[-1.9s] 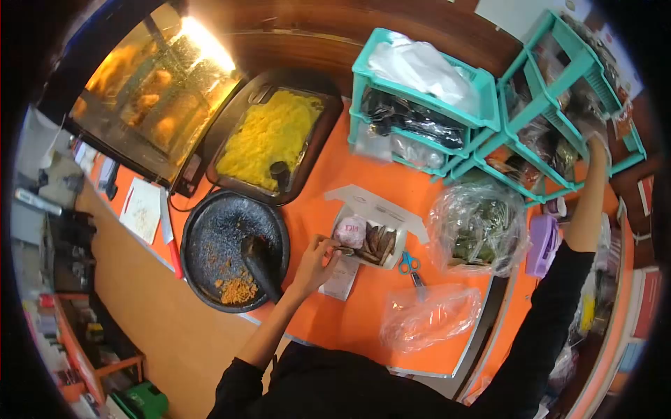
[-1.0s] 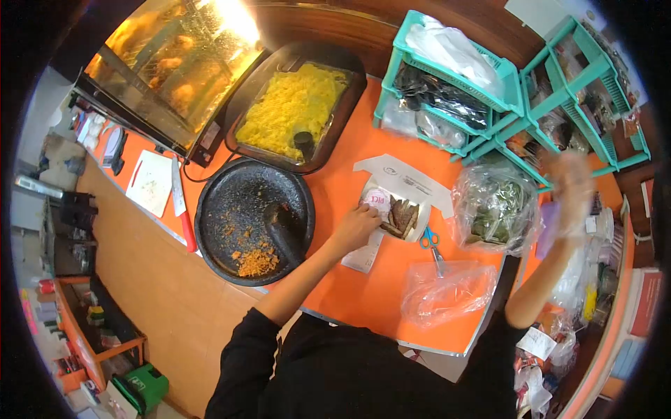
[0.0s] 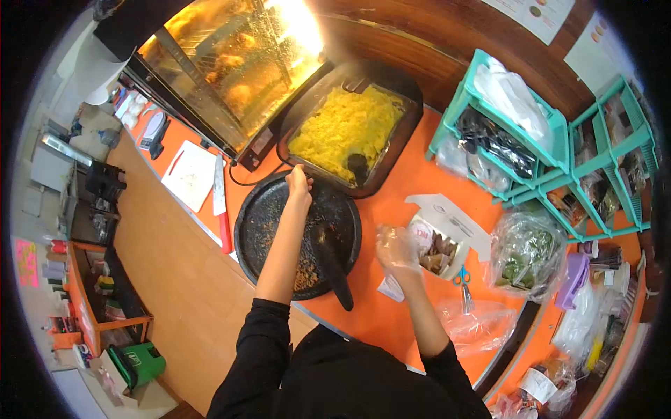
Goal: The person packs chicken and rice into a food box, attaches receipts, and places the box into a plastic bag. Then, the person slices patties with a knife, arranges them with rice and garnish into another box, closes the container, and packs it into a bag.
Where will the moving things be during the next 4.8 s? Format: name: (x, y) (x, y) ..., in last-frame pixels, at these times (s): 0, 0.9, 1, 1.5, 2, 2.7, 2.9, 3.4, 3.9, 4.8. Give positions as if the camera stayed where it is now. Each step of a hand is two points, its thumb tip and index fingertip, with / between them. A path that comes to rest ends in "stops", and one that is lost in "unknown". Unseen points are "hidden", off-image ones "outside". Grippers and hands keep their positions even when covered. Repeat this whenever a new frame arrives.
black mesh food cover: (351, 126) (357, 56) (358, 55) (358, 55) (355, 53) (357, 49) (356, 48) (352, 53) (358, 71) (352, 131)
small black scoop cup: (358, 164) (377, 137) (373, 143) (365, 170) (363, 161) (444, 230) (435, 211) (361, 163) stops
left hand: (300, 162)/(303, 166) (309, 51)/(311, 55) (311, 49)/(312, 54) (311, 48)/(311, 53) (309, 47)/(310, 53) (308, 44)/(311, 52) (309, 43)/(310, 50) (304, 48)/(305, 56) (299, 73)/(299, 80) (245, 262)/(267, 232)
right hand: (381, 230)/(381, 228) (363, 151)/(378, 131) (361, 155)/(375, 134) (355, 175)/(361, 171) (359, 157)/(365, 168) (443, 241)/(463, 224) (422, 222)/(446, 201) (358, 187)/(358, 170) (365, 173)/(372, 162) (260, 222)/(273, 182)

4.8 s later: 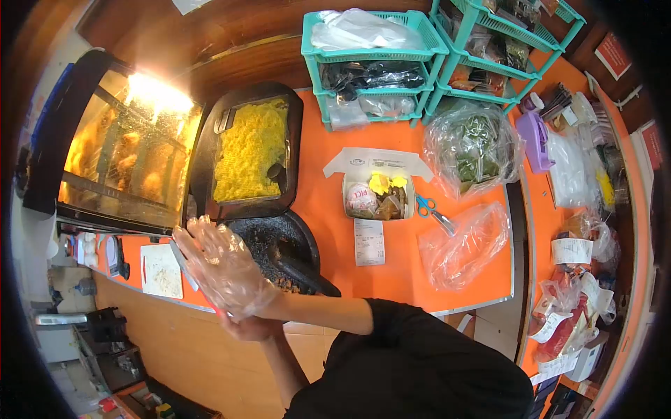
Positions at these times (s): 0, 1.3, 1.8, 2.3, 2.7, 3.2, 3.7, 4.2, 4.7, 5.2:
orange Mang Katsu food box: (379, 194) (379, 194) (379, 194) (379, 194) (386, 195) (355, 187) (357, 186) (360, 181) (362, 176) (360, 174)
small metal stapler: (443, 222) (443, 222) (438, 217) (361, 245) stops
white paper receipt: (369, 241) (379, 259) (368, 260) stops
left hand: (217, 308)/(222, 275) (373, 288)/(370, 248) (366, 284)/(359, 251) (364, 291)/(362, 263) (372, 280)/(365, 257) (330, 200)/(317, 196) (332, 193)/(331, 196) (329, 187)/(324, 182) (329, 184)/(328, 182) (330, 174)/(331, 173)
right hand: (198, 269)/(188, 233) (397, 287)/(402, 273) (438, 220)/(445, 211) (372, 227)/(373, 210) (414, 172)/(419, 147) (376, 178)/(387, 159) (388, 172)/(392, 176) (385, 175)/(394, 163) (387, 175)/(398, 163) (383, 151)/(386, 146)

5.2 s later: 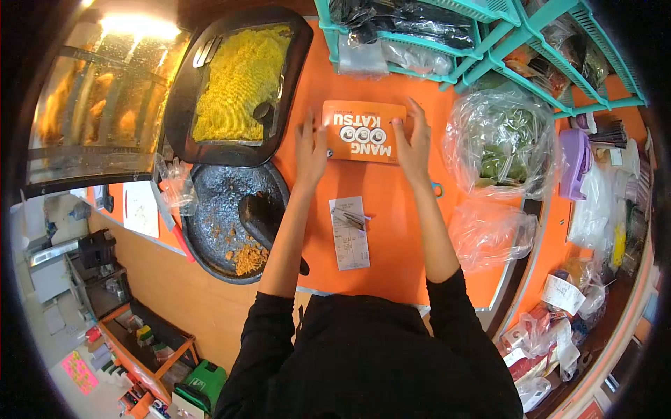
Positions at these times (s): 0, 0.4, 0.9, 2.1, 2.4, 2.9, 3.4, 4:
orange Mang Katsu food box: (364, 132) (361, 133) (379, 157) (384, 143) (375, 156) (379, 152) (379, 144) (376, 168)
left hand: (325, 127)/(327, 124) (325, 107)/(327, 107) (371, 117)/(366, 115) (336, 147)/(322, 129) (344, 142)/(336, 137) (337, 140)/(338, 143) (354, 110)/(357, 108) (416, 171)/(411, 161)
right hand: (396, 116)/(402, 109) (392, 106)/(393, 106) (414, 130)/(416, 136) (405, 176)/(434, 166) (402, 174)/(416, 163) (411, 163)/(419, 153) (416, 124)/(413, 123) (575, 192)/(581, 198)

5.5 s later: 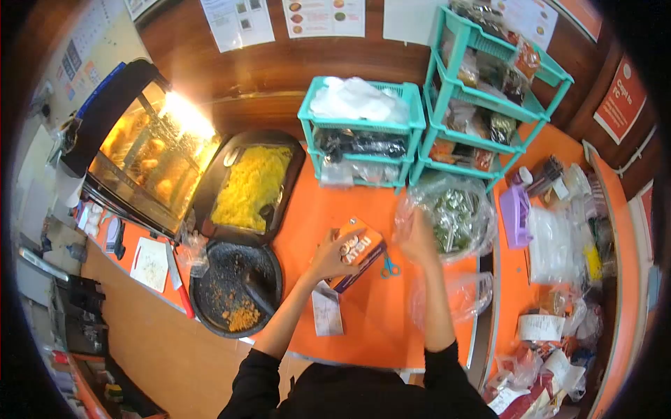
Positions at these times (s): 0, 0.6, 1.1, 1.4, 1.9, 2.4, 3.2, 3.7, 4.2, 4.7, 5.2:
orange Mang Katsu food box: (354, 252) (346, 240) (346, 240) (346, 240) (338, 238) (382, 308) (406, 361) stops
clear plastic bag: (453, 300) (440, 295) (435, 300) (413, 309) (397, 311) (392, 302) (408, 311) (421, 325) (417, 335) (424, 340) (431, 359)
whitish plastic bag: (362, 102) (367, 88) (449, 220) hidden hidden hidden hidden hidden hidden hidden hidden
left hand: (360, 265)/(362, 226) (429, 313)/(430, 289) (405, 308)/(408, 290) (381, 316)/(378, 291) (363, 318)/(363, 301) (356, 313)/(359, 277) (369, 290)/(385, 293) (373, 296)/(380, 309) (372, 314)/(395, 317) (382, 317)/(408, 321) (431, 323)/(446, 342)
right hand: (388, 227)/(405, 209) (395, 55)/(397, 57) (432, 254)/(432, 244) (413, 316)/(412, 308) (346, 258)/(321, 217) (390, 319)/(382, 281) (445, 340)/(444, 328) (484, 329)/(483, 329) (475, 332)/(479, 324) (485, 336)/(486, 331) (423, 365)/(455, 344)

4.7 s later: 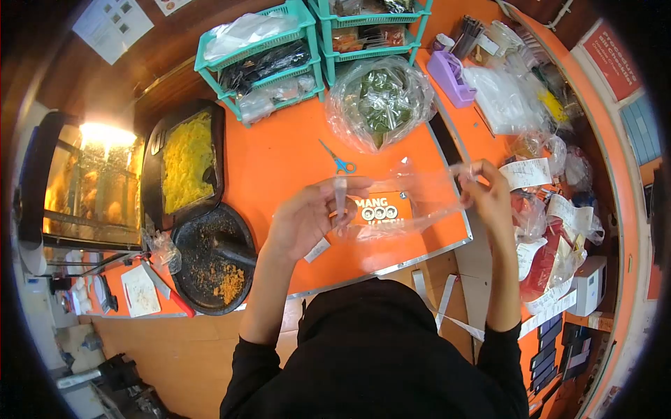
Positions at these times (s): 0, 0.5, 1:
clear plastic bag: (398, 205) (415, 220) (403, 217)
left hand: (327, 182)/(363, 182) (385, 166)/(417, 186) (323, 263)/(320, 201)
right hand: (465, 179)/(463, 174) (412, 235)/(434, 196) (457, 245)/(505, 203)

